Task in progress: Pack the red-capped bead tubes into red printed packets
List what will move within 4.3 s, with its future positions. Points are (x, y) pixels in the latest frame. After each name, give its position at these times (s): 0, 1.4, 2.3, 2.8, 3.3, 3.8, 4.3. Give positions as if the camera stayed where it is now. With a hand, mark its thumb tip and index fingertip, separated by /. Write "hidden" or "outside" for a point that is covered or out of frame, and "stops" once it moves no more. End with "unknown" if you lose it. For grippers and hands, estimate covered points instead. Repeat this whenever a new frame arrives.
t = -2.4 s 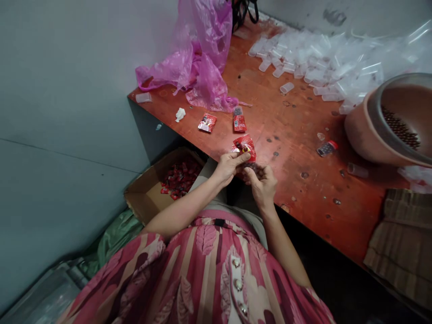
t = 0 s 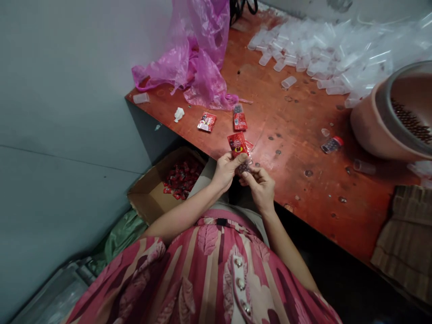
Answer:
red-capped bead tube: (332, 145) (332, 145) (332, 145) (292, 154) (247, 163) (252, 162) (251, 160)
red printed packet: hidden (243, 147) (252, 157) (231, 151) (242, 151) (247, 146) (248, 146)
left hand: (246, 153)/(245, 157) (242, 149)/(244, 145) (255, 157)/(249, 163) (233, 144)/(231, 149) (242, 142)/(241, 149) (253, 150)/(251, 154) (255, 153)/(253, 154)
right hand: (245, 174)/(247, 170) (250, 167)/(251, 170) (297, 141)/(295, 148) unknown

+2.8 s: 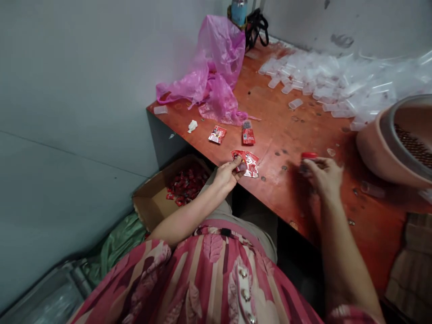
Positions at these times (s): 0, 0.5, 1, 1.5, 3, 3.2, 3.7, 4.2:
red-capped bead tube: (299, 170) (255, 177) (259, 176) (259, 174) (254, 177) (249, 177) hidden hidden
red printed packet: (240, 164) (250, 164) (255, 160) (256, 160) (255, 166) (249, 169) hidden hidden
red-capped bead tube: (247, 127) (247, 127) (247, 127) (247, 127) (247, 127) (247, 127) (247, 127) (258, 138)
left hand: (241, 157)/(239, 162) (251, 156)/(249, 163) (261, 165)/(258, 168) (263, 168)/(261, 168) (258, 174)/(256, 176) (253, 177)/(252, 180) (201, 177)/(203, 177) (228, 163)/(228, 157)

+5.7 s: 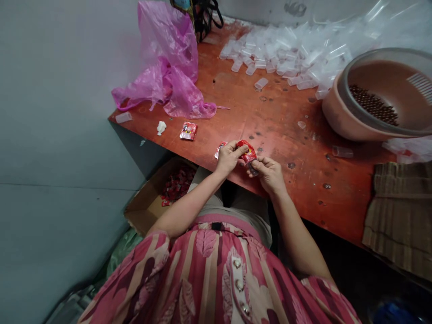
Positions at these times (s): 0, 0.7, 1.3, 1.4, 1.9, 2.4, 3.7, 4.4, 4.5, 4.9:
red-capped bead tube: (252, 166) (265, 165) (271, 162) (268, 164) hidden hidden (276, 166) (256, 174) stops
left hand: (249, 146)/(246, 150) (259, 152)/(254, 156) (252, 139)/(248, 146) (253, 142)/(248, 148) (254, 147)/(252, 152) (243, 150)/(242, 154) (242, 152)/(240, 151) (242, 149)/(242, 150) (244, 150)/(244, 151) (254, 157)/(252, 159)
right hand: (253, 161)/(252, 161) (259, 164)/(262, 161) (270, 161)/(269, 160) (268, 161)/(269, 161) (255, 159)/(255, 159) (255, 155)/(255, 159) (282, 168)/(267, 161) (255, 178)/(261, 177) (254, 178)/(260, 176) (254, 176)/(260, 173)

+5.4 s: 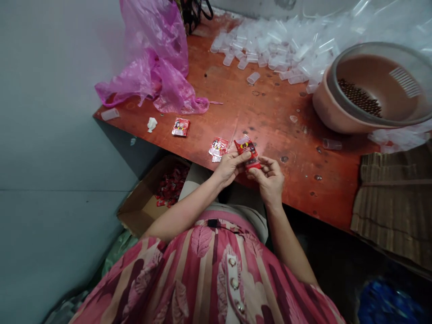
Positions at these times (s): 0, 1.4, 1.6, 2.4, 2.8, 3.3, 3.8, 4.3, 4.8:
red printed packet: (246, 150) (241, 156) (245, 154) (156, 188) hidden hidden hidden hidden hidden
left hand: (252, 154)/(251, 156) (243, 159)/(249, 161) (245, 158)/(251, 163) (165, 195)/(171, 198) (178, 213)/(179, 213) (182, 179)/(180, 166) (221, 159)/(219, 147) (220, 160)/(216, 146) (213, 153)/(209, 140)
right hand: (252, 168)/(260, 161) (248, 170)/(248, 156) (248, 166)/(251, 157) (245, 158)/(250, 149) (241, 158)/(243, 153) (244, 157)/(246, 151) (241, 154)/(239, 152) (222, 150)/(220, 143) (226, 145)/(222, 142)

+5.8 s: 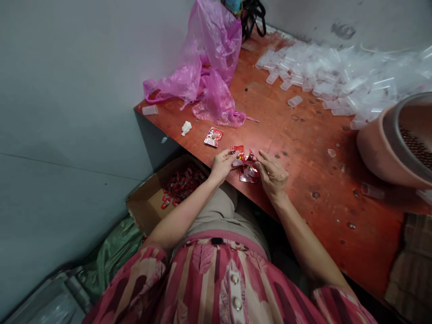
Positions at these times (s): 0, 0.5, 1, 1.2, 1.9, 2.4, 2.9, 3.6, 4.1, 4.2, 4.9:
stack of red printed packets: (238, 157) (239, 158) (235, 159) (239, 165) (234, 161) (236, 161) (239, 164) (235, 161) (236, 162) (235, 161) (232, 162)
left hand: (240, 155)/(241, 152) (242, 153)/(240, 155) (236, 155)/(235, 158) (239, 152)/(243, 160) (239, 157)/(237, 160) (243, 158)/(240, 160) (239, 155)/(240, 164) (240, 156)/(237, 161) (241, 159)/(239, 160) (241, 158)/(239, 161) (238, 160)/(234, 162)
right hand: (258, 163)/(254, 156) (256, 162)/(254, 153) (257, 168)/(252, 161) (246, 164)/(242, 157) (256, 169)/(253, 163) (255, 166)/(254, 156) (254, 169)/(251, 163) (256, 170)/(254, 164) (254, 169)/(254, 159) (254, 170)/(254, 162) (253, 171)/(251, 166)

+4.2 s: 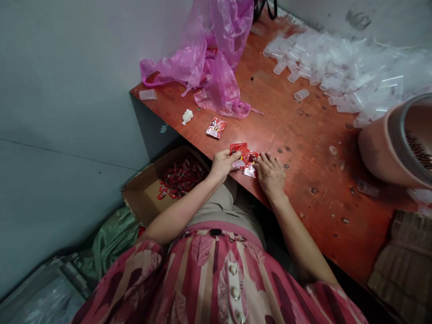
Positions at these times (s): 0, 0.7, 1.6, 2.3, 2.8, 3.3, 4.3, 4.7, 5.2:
right hand: (256, 164)/(256, 157) (255, 165)/(253, 160) (255, 163)/(255, 155) (254, 162)/(254, 148) (261, 164)/(259, 157) (258, 162)/(259, 150) (259, 162)/(260, 152) (261, 164)/(259, 158) (257, 163)/(259, 154)

